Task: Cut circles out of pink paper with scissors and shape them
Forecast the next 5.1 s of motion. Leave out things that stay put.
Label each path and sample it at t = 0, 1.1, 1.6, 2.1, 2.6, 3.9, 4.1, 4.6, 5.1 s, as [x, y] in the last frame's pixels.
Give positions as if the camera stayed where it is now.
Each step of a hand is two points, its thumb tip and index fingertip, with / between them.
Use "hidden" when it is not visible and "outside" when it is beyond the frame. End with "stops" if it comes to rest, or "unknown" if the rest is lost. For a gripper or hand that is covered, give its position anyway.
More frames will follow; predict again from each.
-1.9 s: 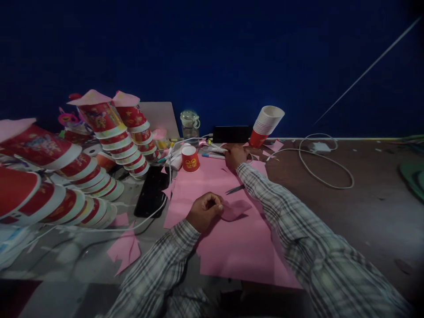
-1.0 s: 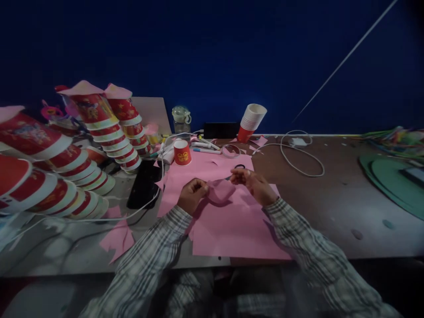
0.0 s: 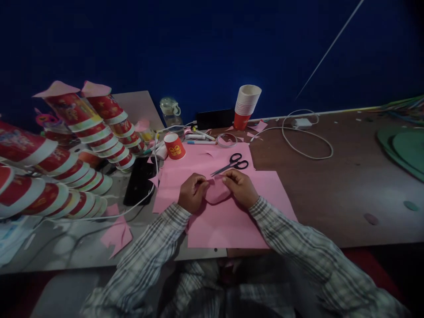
pink paper circle cone: [217, 190] [215, 195] [216, 185] [217, 191] [213, 182] [214, 185] [212, 184] [214, 186] [217, 181]
right hand: [222, 177]/[222, 179] [219, 184]/[216, 182] stops

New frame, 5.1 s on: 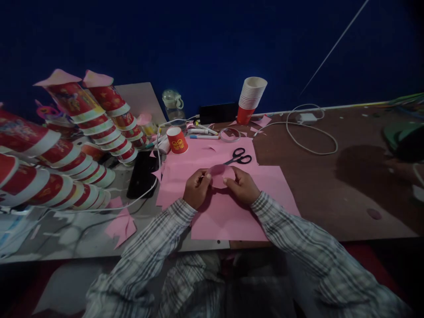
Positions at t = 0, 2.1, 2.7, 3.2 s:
pink paper circle cone: [221, 175] [236, 156] [250, 150] [236, 157]
red paper cup with gold print: [177, 140] [174, 138] [199, 155] [228, 174]
left hand: [212, 173]/[213, 175] [183, 143]/[163, 135] unknown
right hand: [223, 179]/[218, 171] [246, 148]/[232, 144] [264, 139]/[249, 133] [254, 154]/[231, 142]

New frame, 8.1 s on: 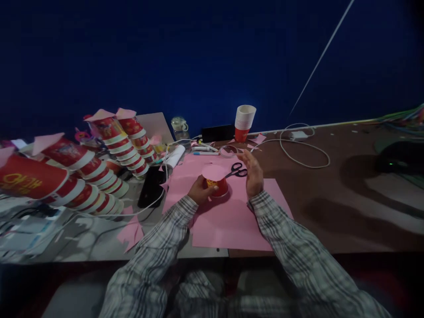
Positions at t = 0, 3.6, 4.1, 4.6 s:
pink paper circle cone: [215, 172] [28, 124] [28, 124] hidden
red paper cup with gold print: [217, 186] [50, 142] stops
right hand: [253, 162]/[245, 150] [229, 169]/[223, 169] stops

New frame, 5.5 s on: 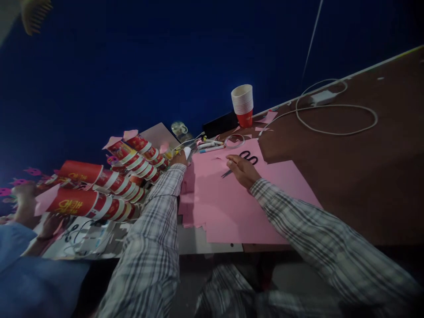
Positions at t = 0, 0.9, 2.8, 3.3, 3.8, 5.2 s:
black-handled scissors: [242, 162] [237, 166] [241, 155] [250, 150] [246, 149] hidden
pink paper sheet with cut edge: [213, 177] hidden hidden [206, 134] [201, 162] [214, 177]
right hand: [227, 161]/[224, 157] [243, 165]/[236, 162] [238, 154]/[238, 147] [256, 139]/[236, 146] [246, 153]/[239, 146] unknown

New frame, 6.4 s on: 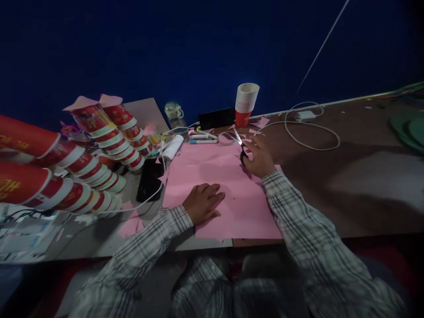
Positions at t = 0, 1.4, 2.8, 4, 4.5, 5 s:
left hand: [221, 216]/[224, 195] [204, 205]/[209, 188] [213, 199]/[219, 186] stops

